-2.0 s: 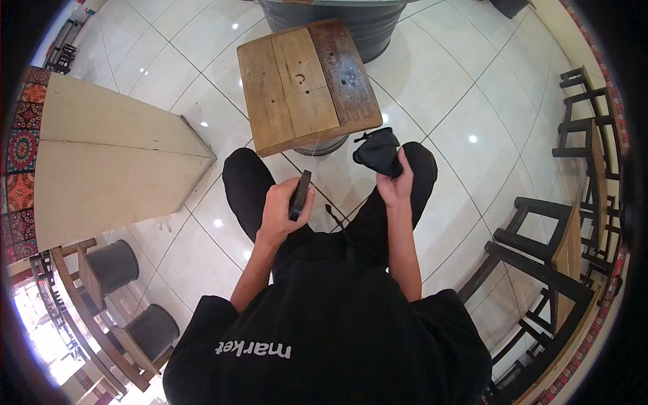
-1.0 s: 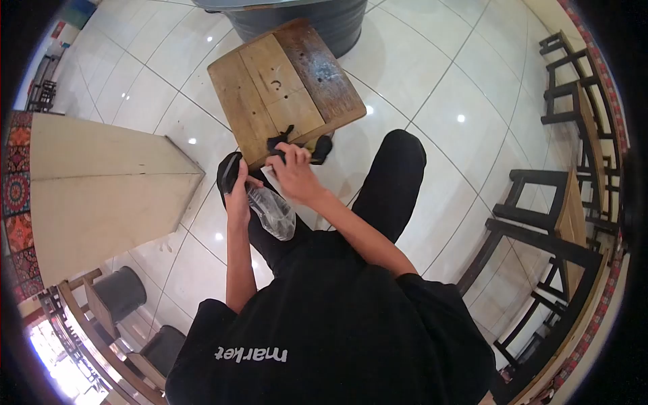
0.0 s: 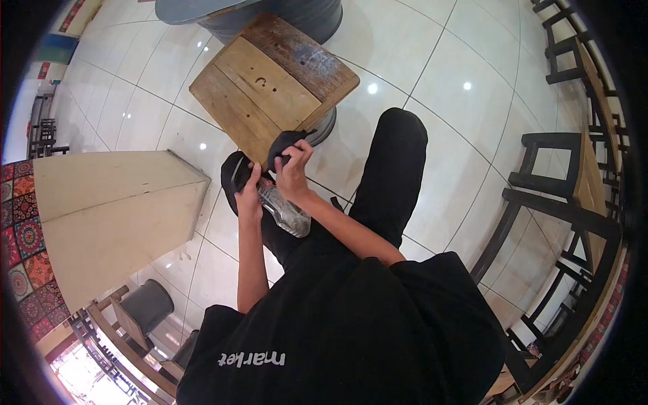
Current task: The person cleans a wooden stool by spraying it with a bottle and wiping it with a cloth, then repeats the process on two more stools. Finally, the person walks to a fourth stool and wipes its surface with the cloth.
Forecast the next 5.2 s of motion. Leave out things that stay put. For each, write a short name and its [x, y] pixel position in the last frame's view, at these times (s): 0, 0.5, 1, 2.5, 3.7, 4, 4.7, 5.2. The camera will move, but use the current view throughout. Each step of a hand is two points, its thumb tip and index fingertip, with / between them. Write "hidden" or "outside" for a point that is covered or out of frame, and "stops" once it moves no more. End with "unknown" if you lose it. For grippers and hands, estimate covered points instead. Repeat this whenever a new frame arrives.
clear spray bottle with black trigger: [277, 205] [278, 202] [276, 202] [277, 215] [259, 211] [261, 210] [260, 208] [264, 203]
black and green cloth: [286, 148] [315, 126] [354, 78] [360, 148] [284, 131] [285, 135] [295, 118] [323, 71]
wooden stool with one dark plank: [273, 88] [272, 88] [267, 85] [254, 102] [255, 101] [260, 101] [259, 99] [256, 96]
left hand: [258, 165]/[256, 165] [258, 165]/[256, 164] [257, 164]/[255, 163] [286, 197]/[283, 203] [226, 174]/[233, 172] [236, 170]/[238, 169] [236, 168]/[239, 169] [242, 163]/[244, 165]
right hand: [277, 161]/[285, 152] [307, 132]/[319, 124] [358, 66]/[369, 61] [363, 133]/[358, 131] [259, 150]/[258, 137] [282, 143]/[284, 127] [295, 126]/[305, 111] [322, 73]/[335, 62]

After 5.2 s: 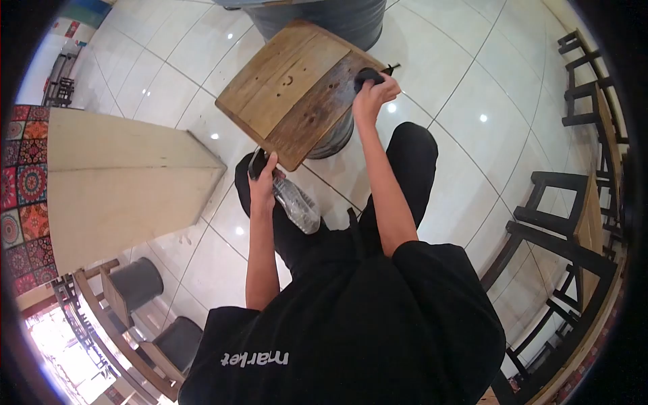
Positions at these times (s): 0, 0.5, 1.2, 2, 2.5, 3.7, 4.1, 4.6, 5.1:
clear spray bottle with black trigger: [290, 196] [288, 197] [269, 183] [280, 162] [311, 178] [326, 203] [319, 209] [331, 199] [297, 207]
black and green cloth: [369, 80] [311, 149] [399, 126] [333, 114] [398, 106] [354, 163] [408, 155] [397, 148] [325, 130]
wooden stool with one dark plank: [300, 91] [299, 92] [324, 92] [360, 89] [365, 91] [319, 88] stops
left hand: [276, 153]/[276, 155] [276, 154]/[274, 154] [257, 135]/[257, 137] [268, 129]/[267, 129] [322, 153]/[320, 150] [344, 187]/[337, 189] [334, 200]/[324, 206] [349, 192]/[340, 193] [282, 155]/[288, 157]
right hand: [367, 82]/[380, 75] [310, 150]/[315, 135] [404, 110]/[407, 115] [313, 124]/[312, 108] [364, 104]/[370, 92] [352, 148]/[353, 152] [421, 138]/[406, 140] [426, 145]/[399, 136] [316, 155]/[319, 139]

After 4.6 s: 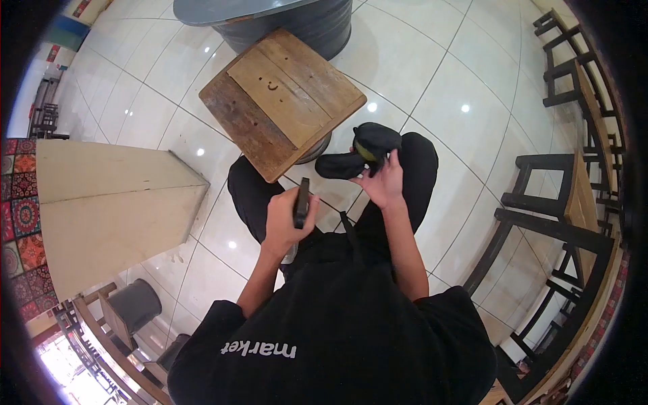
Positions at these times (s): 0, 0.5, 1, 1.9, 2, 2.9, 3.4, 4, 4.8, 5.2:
clear spray bottle with black trigger: [301, 209] [272, 219] [277, 213] [275, 213] [277, 212] [313, 218] [209, 164] [275, 131] [273, 102] [347, 63]
black and green cloth: [364, 151] [291, 142] [291, 138] [351, 105] [364, 91] [361, 111] [362, 130] [398, 38] [394, 41] [424, 25]
wooden stool with one dark plank: [281, 100] [281, 100] [278, 102] [279, 103] [278, 102] [290, 98] [296, 93] [342, 64] [341, 63] [379, 35]
left hand: [317, 200]/[308, 202] [252, 170]/[259, 171] [262, 170]/[262, 170] [261, 168]/[261, 171] [262, 168]/[262, 171] [317, 177]/[315, 174] [195, 116]/[195, 114] [287, 81]/[276, 87] [286, 84]/[281, 100] [342, 38]/[334, 50]
right hand: [393, 145]/[365, 139] [284, 166]/[286, 151] [287, 163]/[288, 150] [358, 108]/[369, 105] [366, 97]/[377, 96] [372, 103]/[373, 110] [350, 131]/[354, 137] [394, 41]/[407, 50] [389, 42]/[395, 42] [422, 26]/[424, 31]

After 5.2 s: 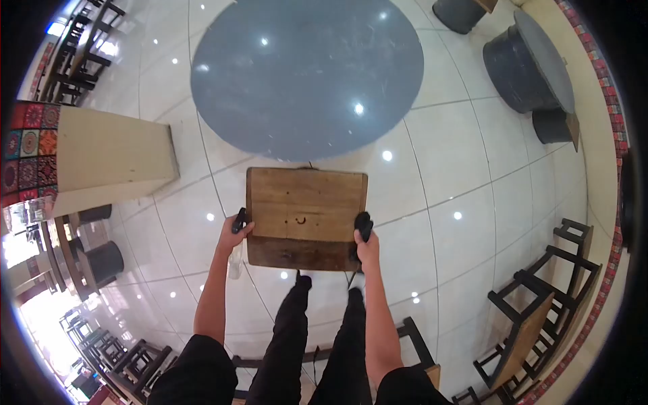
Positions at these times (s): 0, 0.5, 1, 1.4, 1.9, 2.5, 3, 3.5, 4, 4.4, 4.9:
clear spray bottle with black trigger: [236, 251] [296, 254] [306, 348] outside outside [101, 391] [70, 347] [61, 329] [65, 323] [73, 312] [80, 302]
black and green cloth: [362, 227] [403, 190] [423, 305] [407, 371] [234, 376] [127, 308] [80, 294] [72, 273] [64, 267] [74, 270] [74, 265]
wooden stool with one dark plank: [305, 219] [348, 202] [350, 202] [350, 202] [350, 202] [350, 202] [350, 202] hidden hidden hidden hidden
left hand: [256, 223]/[250, 222] [307, 221]/[300, 222] [323, 342]/[316, 342] outside outside [104, 398]/[98, 386] [70, 353]/[69, 345] [56, 326]/[56, 318] [55, 318]/[57, 312] [69, 311]/[72, 310] [78, 298]/[80, 301]
right hand: [355, 230]/[360, 229] [399, 196]/[403, 194] [425, 302]/[436, 282] [396, 376]/[392, 367] [222, 376]/[223, 363] [124, 312]/[127, 303] [78, 294]/[79, 288] [71, 274]/[73, 268] [64, 267]/[66, 263] [72, 266]/[75, 266] [70, 260]/[72, 261]

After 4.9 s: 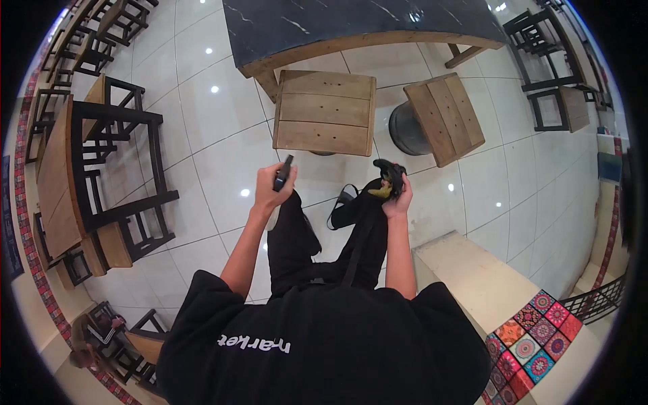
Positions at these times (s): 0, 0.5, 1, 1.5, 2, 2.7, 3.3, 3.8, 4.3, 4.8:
clear spray bottle with black trigger: [282, 177] [284, 198] [286, 200] [294, 195] [306, 188] [279, 191] [277, 172] [279, 171] [283, 184] [285, 184]
black and green cloth: [388, 179] [387, 161] [383, 151] [383, 148] [385, 145] [375, 117] [304, 89] [334, 108] [287, 122] [334, 105]
left hand: [297, 172]/[289, 180] [285, 170]/[286, 176] [293, 170]/[291, 175] [301, 170]/[300, 174] [316, 167]/[316, 171] [283, 165]/[285, 171] [272, 143]/[273, 141] [274, 145]/[274, 141] [280, 159]/[281, 156] [281, 160]/[281, 157]
right hand: [404, 174]/[395, 164] [402, 161]/[399, 146] [397, 151]/[395, 138] [398, 147]/[396, 134] [400, 142]/[396, 129] [392, 116]/[382, 107] [294, 95]/[293, 85] [333, 119]/[329, 106] [289, 132]/[281, 122] [325, 113]/[323, 102]

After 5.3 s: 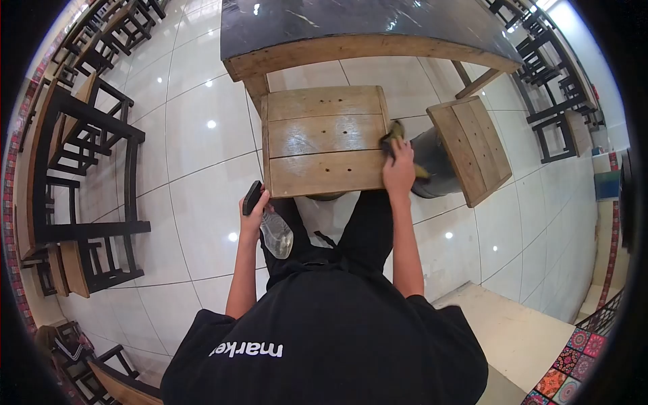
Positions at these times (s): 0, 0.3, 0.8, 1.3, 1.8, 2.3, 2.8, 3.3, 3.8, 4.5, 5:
clear spray bottle with black trigger: [272, 227] [273, 226] [273, 225] [274, 224] [277, 222] [280, 220] [278, 215] [275, 212] [269, 208] [268, 204] [259, 212]
black and green cloth: [397, 144] [296, 173] [379, 173] [288, 180] [387, 147] [375, 104] [379, 96] [392, 119] [333, 119] [301, 157] [303, 124]
light wooden stool with grey base: [327, 141] [328, 140] [328, 142] [331, 139] [329, 141] [331, 142] [334, 135] [331, 151] [335, 158] [336, 152] [331, 154]
left hand: [268, 191]/[268, 187] [263, 197]/[263, 190] [268, 188]/[271, 189] [265, 192]/[267, 188] [273, 190]/[273, 189] [274, 186]/[273, 186] [278, 181]/[277, 186] [259, 176]/[260, 178] [256, 172]/[258, 173] [257, 172]/[259, 171] [259, 184]/[256, 176]
right hand: [394, 157]/[395, 139] [287, 192]/[280, 172] [378, 193]/[377, 170] [300, 204]/[290, 187] [393, 157]/[394, 142] [368, 123]/[369, 105] [376, 107]/[381, 88] [396, 117]/[400, 106] [301, 118]/[295, 106] [286, 175]/[265, 171] [274, 139]/[265, 135]

